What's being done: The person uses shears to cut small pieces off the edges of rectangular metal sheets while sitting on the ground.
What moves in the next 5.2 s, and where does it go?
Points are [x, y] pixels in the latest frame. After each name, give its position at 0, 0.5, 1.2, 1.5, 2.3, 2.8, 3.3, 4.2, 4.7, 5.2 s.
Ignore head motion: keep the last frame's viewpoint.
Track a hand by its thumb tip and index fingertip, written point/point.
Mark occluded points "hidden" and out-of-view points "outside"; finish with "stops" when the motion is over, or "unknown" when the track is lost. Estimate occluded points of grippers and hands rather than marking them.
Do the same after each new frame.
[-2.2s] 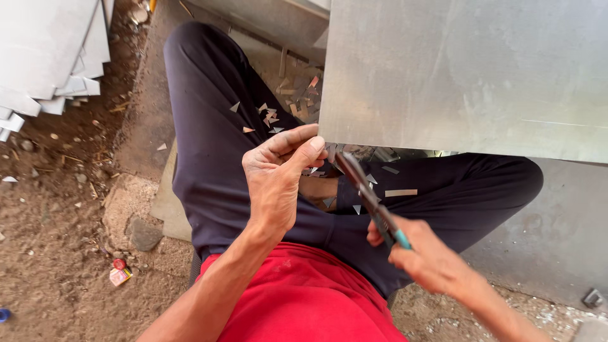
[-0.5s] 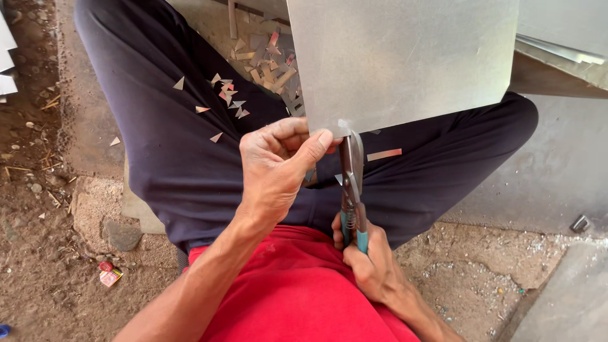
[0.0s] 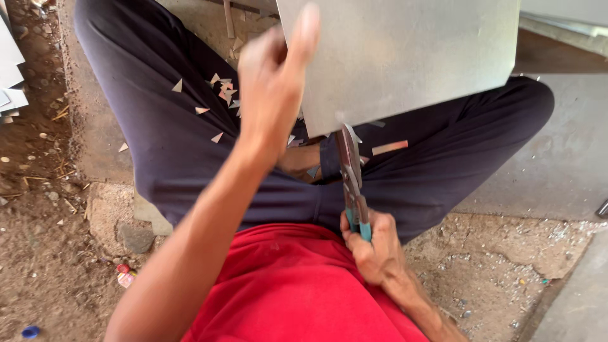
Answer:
teal-handled metal shears: [352, 182] [414, 190] [395, 192] [382, 197] [329, 173] [331, 171] [356, 198] [402, 183] [393, 207] [399, 183]
rectangular metal sheet: [399, 55] [330, 42] [317, 45] [323, 39] [298, 28] [304, 36] [334, 45] [351, 63] [362, 43] [342, 47]
left hand: [309, 23]/[287, 71] [403, 111]/[396, 104] [409, 106]/[403, 104] [280, 118]/[268, 110] [283, 143]/[280, 141] [287, 146]/[279, 144] [273, 122]/[267, 115] [419, 143]/[411, 133] [410, 123]/[404, 118] [417, 135]/[405, 129]
right hand: [354, 235]/[349, 234] [391, 241]/[377, 216] [380, 245]/[366, 230] [391, 251]/[374, 219] [352, 224]/[334, 204] [350, 219]/[346, 213] [374, 239]/[375, 238] [381, 233]/[370, 209] [384, 261]/[369, 227] [388, 240]/[374, 216]

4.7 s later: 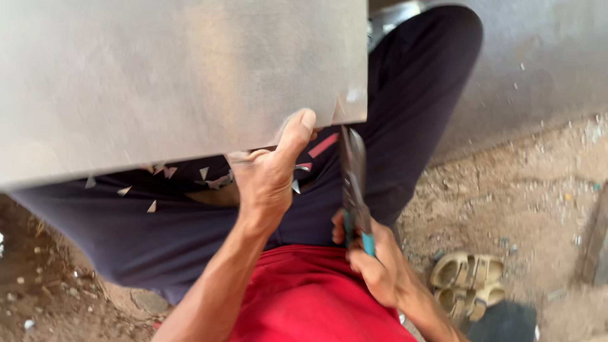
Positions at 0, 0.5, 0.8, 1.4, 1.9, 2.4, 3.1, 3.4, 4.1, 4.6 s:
teal-handled metal shears: [354, 195] [351, 168] [349, 176] [345, 187] [321, 183] [316, 186] [348, 149] [337, 139] [343, 153] [214, 183]
rectangular metal sheet: [181, 76] [178, 84] [175, 83] [175, 80] [130, 99] [175, 91] outside outside outside outside
left hand: [309, 117]/[307, 110] [321, 125]/[317, 119] [331, 124]/[324, 105] [200, 166]/[202, 182] [204, 213]/[194, 183] [214, 192]/[188, 190] outside outside outside [55, 251]/[54, 229]
right hand: [358, 255]/[337, 223] [356, 232]/[339, 210] [351, 231]/[337, 217] [379, 239]/[354, 213] [352, 236]/[329, 203] [348, 229]/[341, 214] [357, 183]/[353, 179] [354, 177]/[349, 173] [359, 198]/[345, 191] [263, 221]/[240, 207]

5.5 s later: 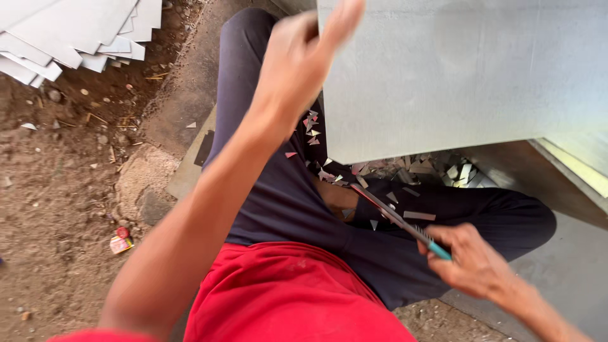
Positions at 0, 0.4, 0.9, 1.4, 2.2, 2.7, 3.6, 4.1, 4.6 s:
teal-handled metal shears: [399, 220] [422, 261] [423, 249] [428, 252] [451, 268] [432, 283] [405, 238] [422, 275] [441, 275]
rectangular metal sheet: [461, 74] [494, 142] [511, 175] [518, 191] [468, 165] [447, 148] [458, 142] [478, 151] [480, 153]
left hand: [342, 13]/[324, 39] [435, 171]/[427, 184] [418, 193]/[420, 187] [452, 130]/[419, 147] [492, 215]/[487, 215] [475, 205]/[470, 202] [401, 199]/[398, 147] [404, 194]/[391, 195] [481, 235]/[478, 229]
right hand: [433, 259]/[432, 251] [416, 307]/[410, 306] [427, 299]/[414, 278] [435, 295]/[429, 292] [427, 308]/[419, 283] [417, 327]/[407, 315] [412, 286]/[404, 278] [413, 316]/[405, 312] [419, 313]/[408, 277]

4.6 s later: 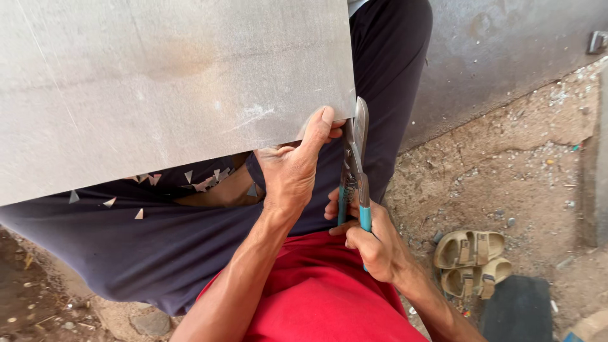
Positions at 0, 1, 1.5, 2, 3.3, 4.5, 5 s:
teal-handled metal shears: [354, 171] [344, 171] [339, 148] [227, 178] [315, 169] [308, 174] [258, 170]
rectangular metal sheet: [176, 81] [119, 64] [95, 21] [21, 94] [156, 112] [67, 111] [53, 81]
left hand: [326, 117]/[326, 107] [290, 135]/[285, 119] [42, 165]/[75, 145] [63, 207]/[55, 176] [266, 129]/[273, 120] [79, 177]/[98, 182] [113, 198]/[36, 167]
right hand: [353, 232]/[332, 199] [361, 210]/[360, 208] [353, 196]/[344, 194] [267, 229]/[248, 210] [323, 233]/[301, 192] [336, 197]/[334, 194] [297, 215]/[264, 191]

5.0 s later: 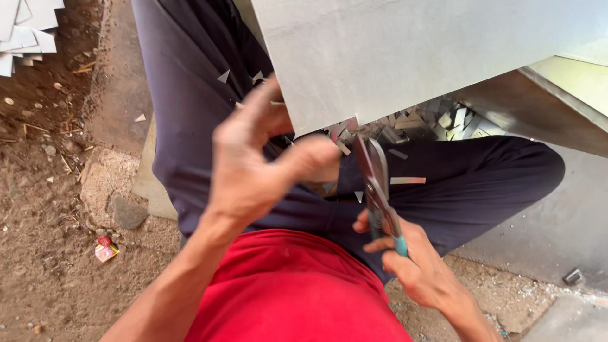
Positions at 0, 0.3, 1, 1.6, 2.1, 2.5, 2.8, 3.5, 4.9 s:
teal-handled metal shears: [377, 197] [350, 170] [371, 204] [383, 194] [407, 235] [407, 239] [437, 247] [427, 242] [380, 241]
rectangular metal sheet: [404, 52] [375, 48] [392, 60] [406, 79] [424, 83] [413, 85] [395, 74] [434, 117] [485, 154]
left hand: [324, 150]/[296, 80] [289, 124]/[267, 64] [349, 137]/[341, 92] [373, 152]/[372, 111] [407, 154]/[398, 101] [399, 148]/[403, 136] [392, 149]/[384, 165] [465, 206]/[465, 203] [371, 182]/[346, 158]
right hand: [390, 257]/[362, 214] [366, 237]/[337, 199] [366, 260]/[351, 217] [376, 245]/[367, 231] [393, 286]/[382, 275] [395, 287]/[385, 276] [412, 292]/[400, 279] [408, 286]/[397, 272] [391, 306]/[370, 263]

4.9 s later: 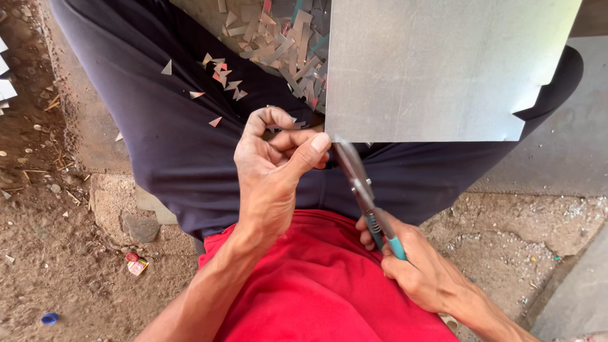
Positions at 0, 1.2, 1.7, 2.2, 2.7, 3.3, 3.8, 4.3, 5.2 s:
teal-handled metal shears: [366, 199] [324, 134] [318, 145] [293, 166] [273, 160] [377, 176] [386, 170] [378, 165] [379, 167]
rectangular metal sheet: [442, 68] outside outside outside outside hidden hidden hidden hidden
metal sheet with white smudge: hidden outside outside outside outside [246, 14] [253, 32] [208, 7] [267, 18]
left hand: [322, 141]/[291, 121] outside outside [162, 121]/[170, 100] [152, 118]/[156, 90] [295, 95]/[319, 125] [372, 113]/[380, 109] [332, 85]/[321, 85] [391, 108]/[393, 97]
right hand: [387, 265]/[362, 224] [347, 191]/[331, 185] [348, 193]/[334, 190] [309, 228]/[289, 206] [296, 220]/[278, 204] [377, 239]/[357, 208] [373, 239]/[360, 187] [415, 204]/[410, 201] [353, 229]/[338, 201]

